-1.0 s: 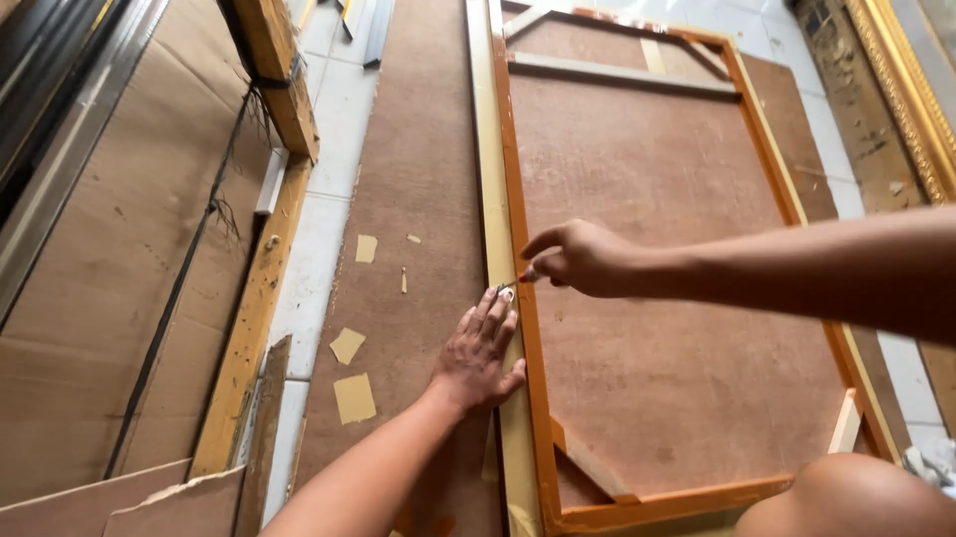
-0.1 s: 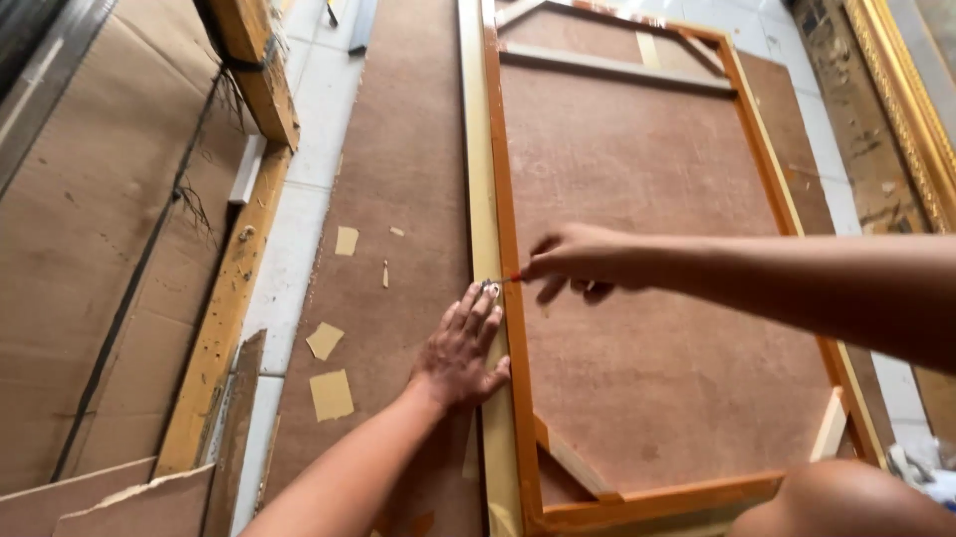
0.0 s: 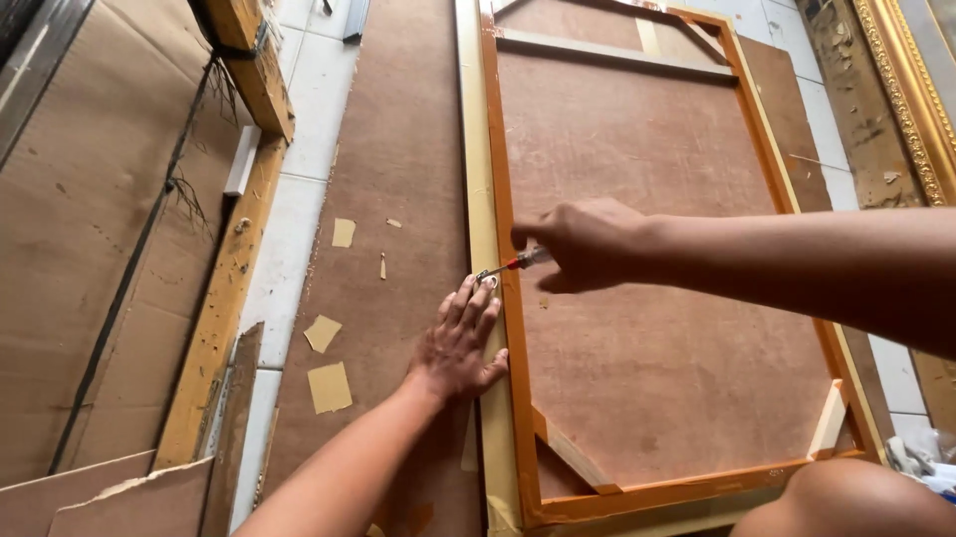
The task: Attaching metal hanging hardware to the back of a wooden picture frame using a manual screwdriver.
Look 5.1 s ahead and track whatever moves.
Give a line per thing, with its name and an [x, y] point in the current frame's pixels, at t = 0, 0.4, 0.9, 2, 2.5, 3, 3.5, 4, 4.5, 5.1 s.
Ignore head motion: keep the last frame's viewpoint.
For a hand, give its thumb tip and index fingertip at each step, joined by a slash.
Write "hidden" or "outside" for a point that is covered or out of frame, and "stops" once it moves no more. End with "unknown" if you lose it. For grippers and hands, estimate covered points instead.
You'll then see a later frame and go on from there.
right hand: [537, 272]/[525, 245] [526, 263]/[516, 247] [538, 268]/[527, 279] [501, 272]/[502, 261] [514, 273]/[502, 266] [545, 262]/[525, 265] [517, 260]/[527, 244] [533, 270]/[511, 271] [543, 281]/[524, 258] [527, 252]/[534, 234]

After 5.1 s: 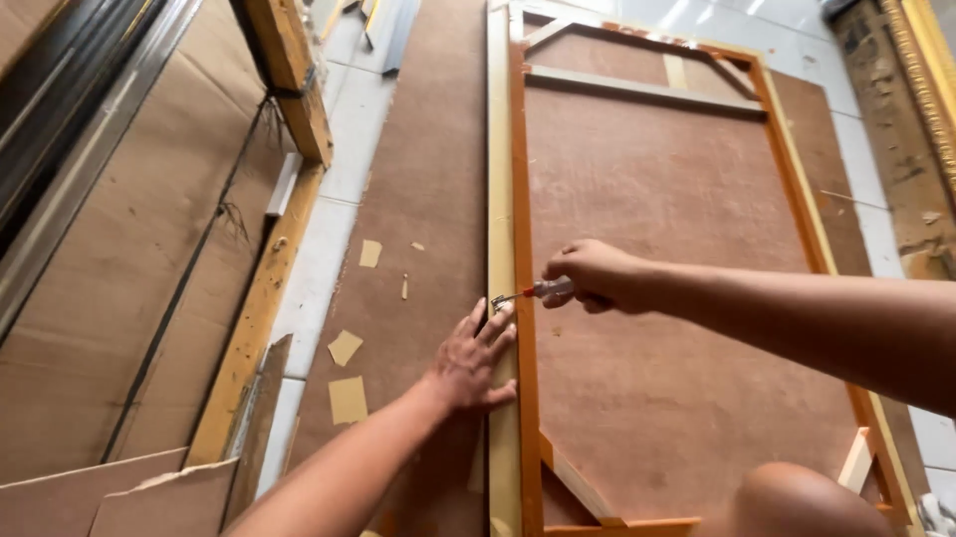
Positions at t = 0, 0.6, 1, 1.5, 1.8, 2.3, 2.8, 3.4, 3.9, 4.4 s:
screwdriver with clear and red handle: [538, 291] [526, 295] [538, 299] [532, 301] [537, 305] [537, 304] [631, 330] [864, 518] outside outside
left hand: [518, 389]/[520, 335] [535, 409]/[519, 338] [555, 407]/[518, 343] [549, 399]/[526, 338] [545, 401]/[519, 350] [549, 401]/[524, 350] [524, 356]/[514, 301] [648, 360]/[678, 321] outside/[871, 535] outside/[908, 527]
right hand: [549, 295]/[558, 277] [532, 305]/[516, 284] [556, 312]/[545, 290] [539, 307]/[531, 282] [569, 307]/[545, 309] [537, 299]/[528, 272] [641, 325]/[634, 309] [815, 525]/[824, 490] outside outside

